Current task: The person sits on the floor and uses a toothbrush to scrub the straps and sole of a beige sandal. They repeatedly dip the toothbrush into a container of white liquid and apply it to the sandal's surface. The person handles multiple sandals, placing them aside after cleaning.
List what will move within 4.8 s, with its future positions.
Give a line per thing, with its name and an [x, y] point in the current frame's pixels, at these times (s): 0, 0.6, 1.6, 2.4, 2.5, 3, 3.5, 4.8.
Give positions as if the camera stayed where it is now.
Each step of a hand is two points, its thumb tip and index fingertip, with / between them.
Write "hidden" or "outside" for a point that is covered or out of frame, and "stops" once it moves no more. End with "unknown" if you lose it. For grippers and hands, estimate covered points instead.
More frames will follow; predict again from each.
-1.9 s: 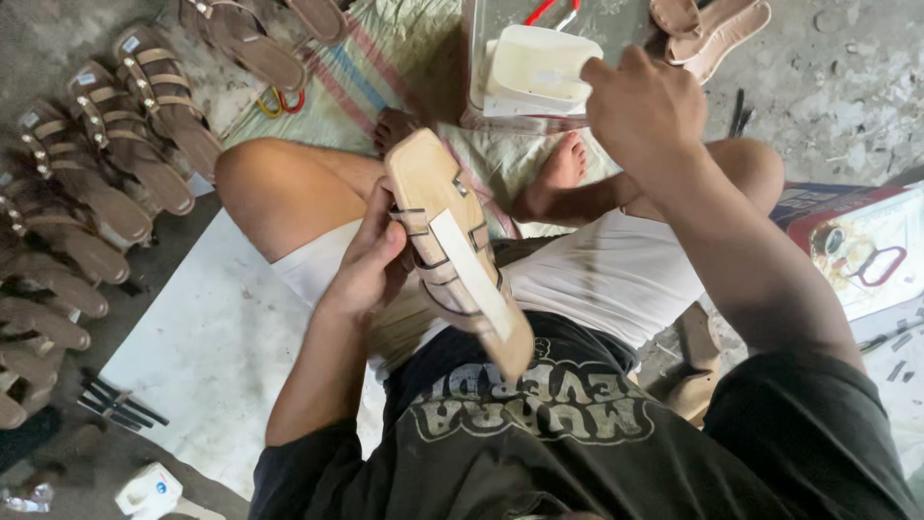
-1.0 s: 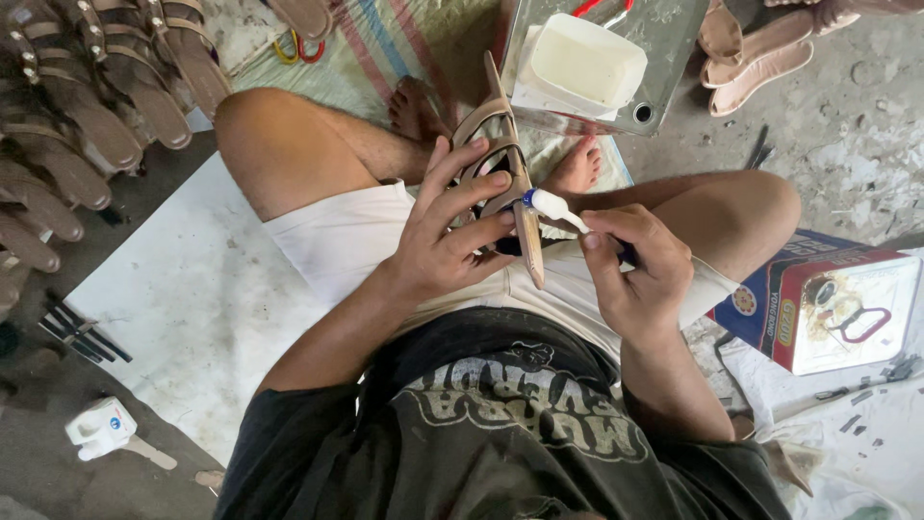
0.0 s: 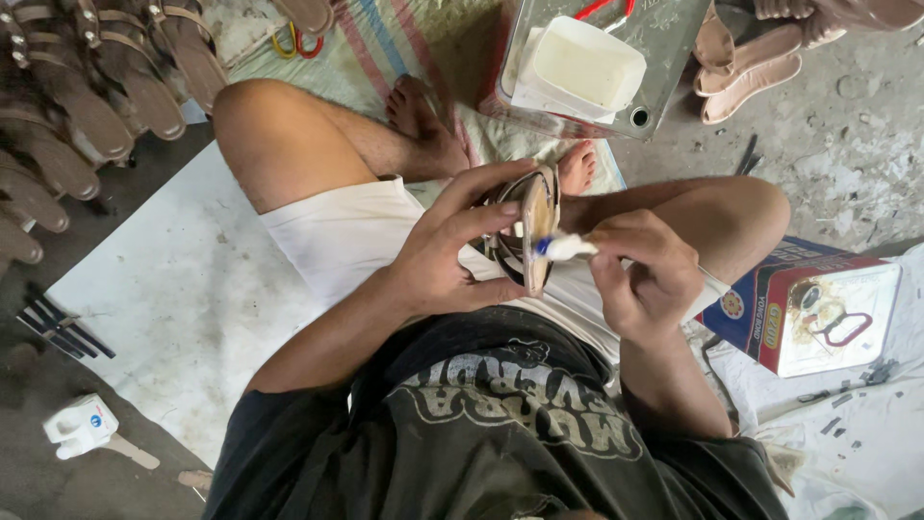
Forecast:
white and blue toothbrush: [589, 248] [598, 243] [599, 247] [601, 264] [607, 261] [623, 164] [621, 94] [581, 242]
beige strappy sandal with white strip on sole: [531, 228] [537, 226] [532, 247] [523, 237] [523, 235] [534, 274] [505, 254] [517, 218]
left hand: [528, 292]/[516, 210] [540, 299]/[528, 175] [507, 233]/[521, 126] [495, 229]/[503, 120] [497, 232]/[504, 121] [499, 218]/[539, 146] [462, 166]/[507, 181] [497, 194]/[476, 118]
right hand: [596, 245]/[605, 236] [607, 243]/[613, 234] [606, 239]/[620, 234] [613, 254]/[623, 249] [619, 252]/[630, 248] [632, 185]/[629, 180] [637, 111]/[637, 100] [593, 241]/[596, 229]

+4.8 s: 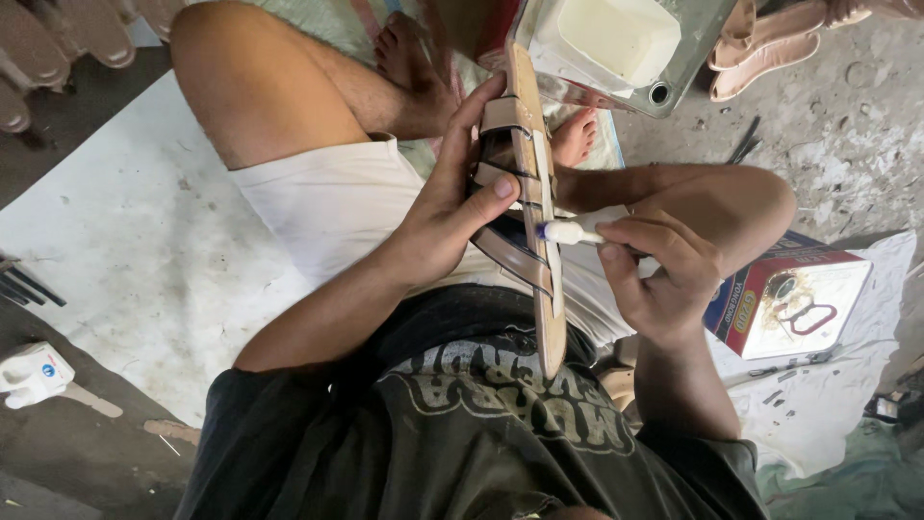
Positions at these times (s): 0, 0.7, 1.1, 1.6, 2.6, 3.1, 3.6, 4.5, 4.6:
white and blue toothbrush: [593, 237] [596, 243] [605, 252] [609, 266] [615, 284] [616, 268] [654, 270] [663, 126] [664, 109]
beige strappy sandal with white strip on sole: [531, 209] [535, 212] [539, 201] [534, 187] [502, 174] [504, 169] [550, 157] [480, 131] [476, 137]
left hand: [513, 184]/[494, 88] [516, 198]/[502, 81] [540, 299]/[504, 89] [541, 291]/[489, 75] [520, 237]/[437, 56] [522, 231]/[426, 59] [525, 166]/[435, 51] [490, 170]/[452, 92] [485, 169]/[442, 117]
right hand: [606, 236]/[611, 225] [609, 240]/[616, 229] [618, 251]/[627, 239] [621, 260]/[634, 252] [627, 277]/[638, 269] [631, 268]/[640, 257] [605, 209]/[634, 214] [667, 59]/[664, 53] [701, 122]/[703, 115]

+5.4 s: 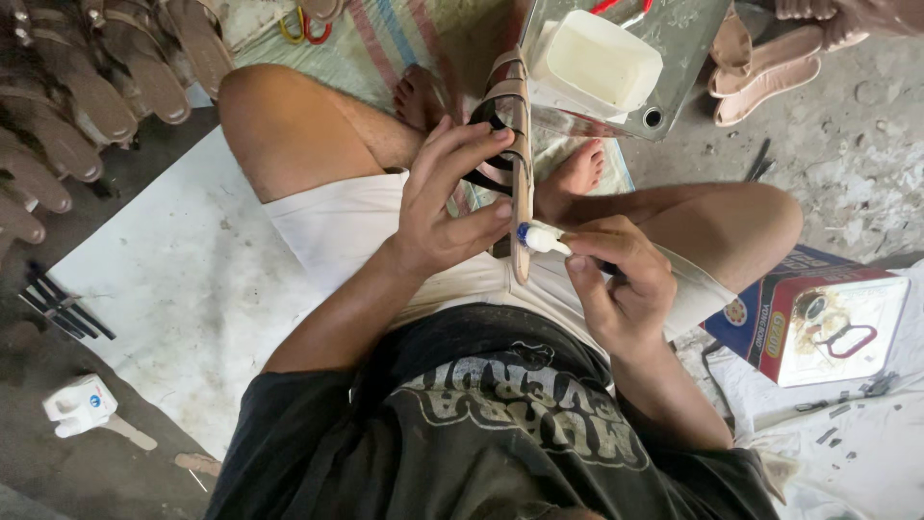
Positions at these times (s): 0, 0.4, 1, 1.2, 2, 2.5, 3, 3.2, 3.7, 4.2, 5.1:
white and blue toothbrush: [563, 248] [583, 235] [619, 193] [626, 160] [612, 210] [591, 241] [590, 239] [583, 254] [647, 74] [650, 164] [577, 268]
beige strappy sandal with white strip on sole: [514, 162] [533, 183] [546, 201] [540, 224] [524, 249] [520, 235] [524, 219] [509, 213] [510, 214] [502, 193] [504, 182]
left hand: [522, 216]/[506, 198] [520, 214]/[525, 185] [517, 234]/[532, 139] [517, 240]/[550, 140] [506, 228]/[549, 117] [498, 219]/[527, 108] [503, 214]/[531, 97] [494, 211]/[503, 97] [464, 184]/[487, 154] [483, 218]/[470, 120] [509, 243]/[466, 111]
right hand: [573, 253]/[576, 243] [595, 242]/[597, 231] [625, 205]/[631, 192] [634, 175]/[639, 163] [613, 207]/[626, 205] [597, 232]/[607, 227] [597, 234]/[606, 224] [592, 252]/[598, 241] [661, 88]/[665, 71] [665, 166]/[657, 163] [584, 268]/[589, 256]

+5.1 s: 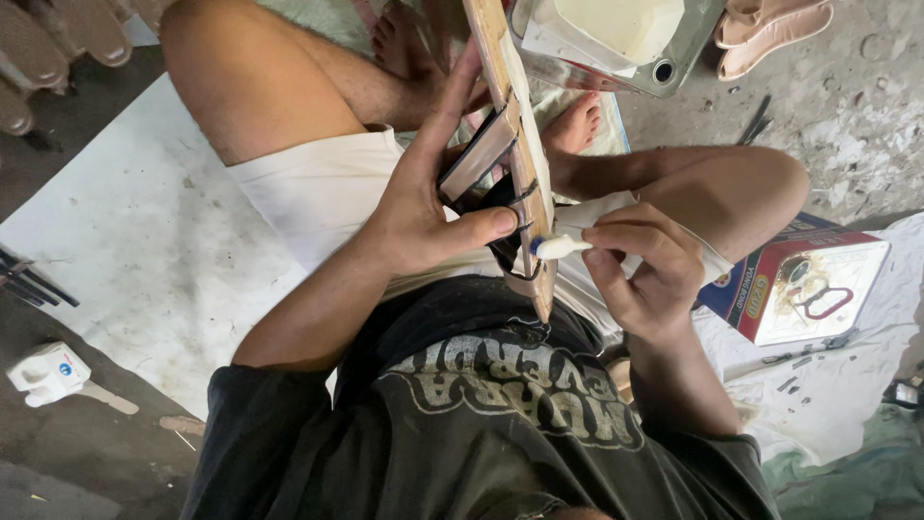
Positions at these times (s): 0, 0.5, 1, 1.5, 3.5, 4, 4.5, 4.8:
white and blue toothbrush: [583, 246] [586, 245] [588, 259] [666, 122] [874, 30] [867, 33] [920, 26] [629, 81]
beige strappy sandal with white strip on sole: [510, 152] [515, 163] [528, 178] [519, 127] hidden hidden hidden hidden
beige strappy sandal: hidden hidden hidden hidden hidden hidden outside [547, 79]
left hand: [513, 220]/[467, 65] [515, 218]/[470, 57] [516, 207]/[495, 65] [524, 190]/[523, 107] unknown
right hand: [590, 245]/[596, 233] [588, 243]/[595, 235] [597, 250]/[603, 240] [636, 200]/[591, 160] [893, 6]/[884, 34] [880, 14]/[879, 29] [837, 15]/[853, 27] [562, 173]/[584, 117]

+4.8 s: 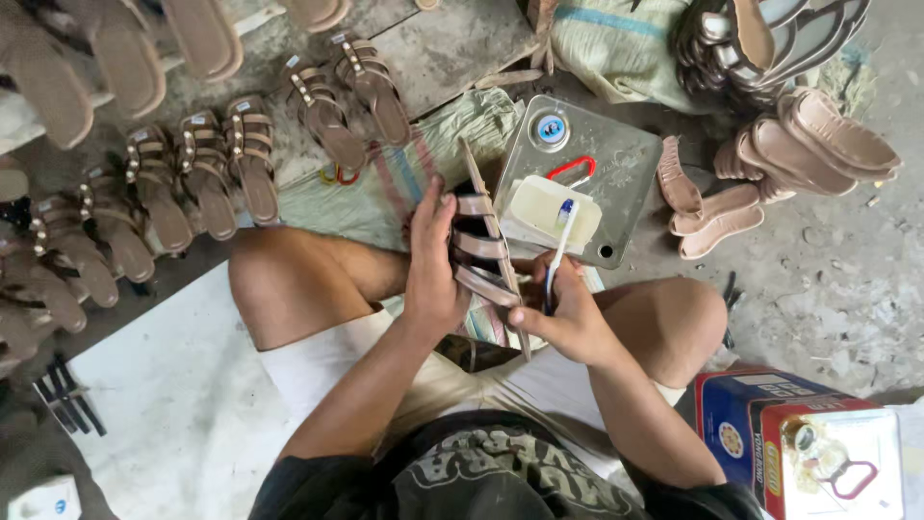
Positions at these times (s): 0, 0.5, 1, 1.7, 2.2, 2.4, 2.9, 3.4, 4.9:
white and blue toothbrush: [559, 253] [546, 346] [541, 348] [534, 350] [531, 352] [527, 355] [523, 384] [536, 372] [542, 405]
beige strappy sandal: [488, 248] [453, 340] [445, 313] [478, 301] [473, 298] [474, 299] [477, 314] [484, 361] [479, 341]
left hand: [468, 253]/[448, 192] [427, 319]/[428, 259] [455, 354]/[420, 269] [483, 359]/[451, 326] [484, 372]/[476, 346] [481, 373]/[470, 352] [486, 386]/[465, 353] [484, 423]/[465, 358] [469, 415]/[457, 400]
right hand: [516, 314]/[532, 276] [506, 389]/[525, 354] [596, 236]/[590, 223] [542, 361]/[542, 349] [545, 357]/[547, 350] [537, 364]/[541, 359] [531, 387]/[535, 378] [543, 375]/[549, 367] [558, 403]/[560, 394]

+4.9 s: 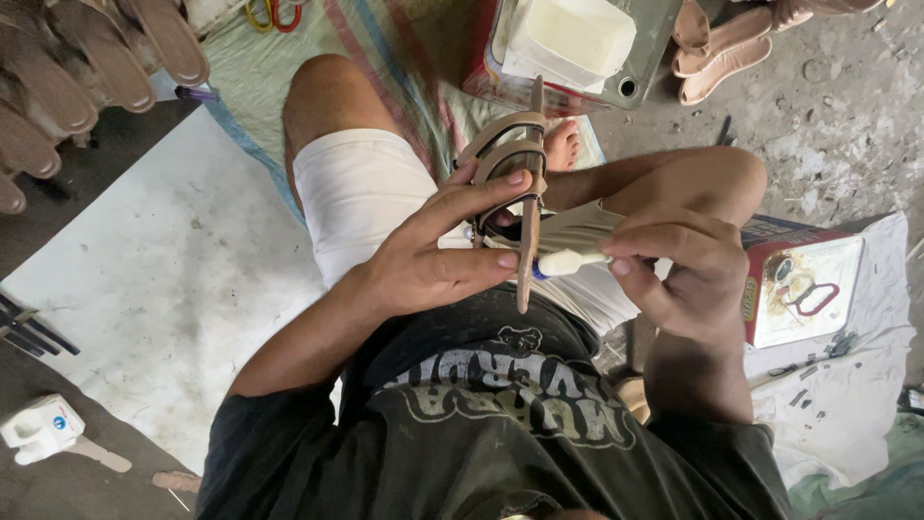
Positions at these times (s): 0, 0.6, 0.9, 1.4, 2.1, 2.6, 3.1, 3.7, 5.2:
white and blue toothbrush: [596, 257] [598, 247] [598, 248] [596, 244] [596, 235] [606, 255] [632, 57] [611, 122] [578, 235]
beige strappy sandal: [525, 192] [529, 198] [532, 199] [538, 221] [540, 229] [529, 253] [503, 222] [490, 226] [503, 222]
left hand: [513, 277]/[513, 260] [517, 281]/[518, 258] [517, 289]/[519, 257] [527, 300]/[532, 234] [535, 308]/[523, 160] [523, 300]/[508, 154] [439, 159]/[474, 118] [440, 156]/[457, 113] [484, 205]/[482, 122]
right hand: [614, 253]/[618, 243] [613, 248]/[617, 239] [616, 245]/[621, 236] [606, 244]/[614, 234] [604, 234]/[615, 225] [620, 248]/[628, 242] [650, 79]/[650, 64] [626, 128]/[620, 119] [589, 231]/[596, 223]

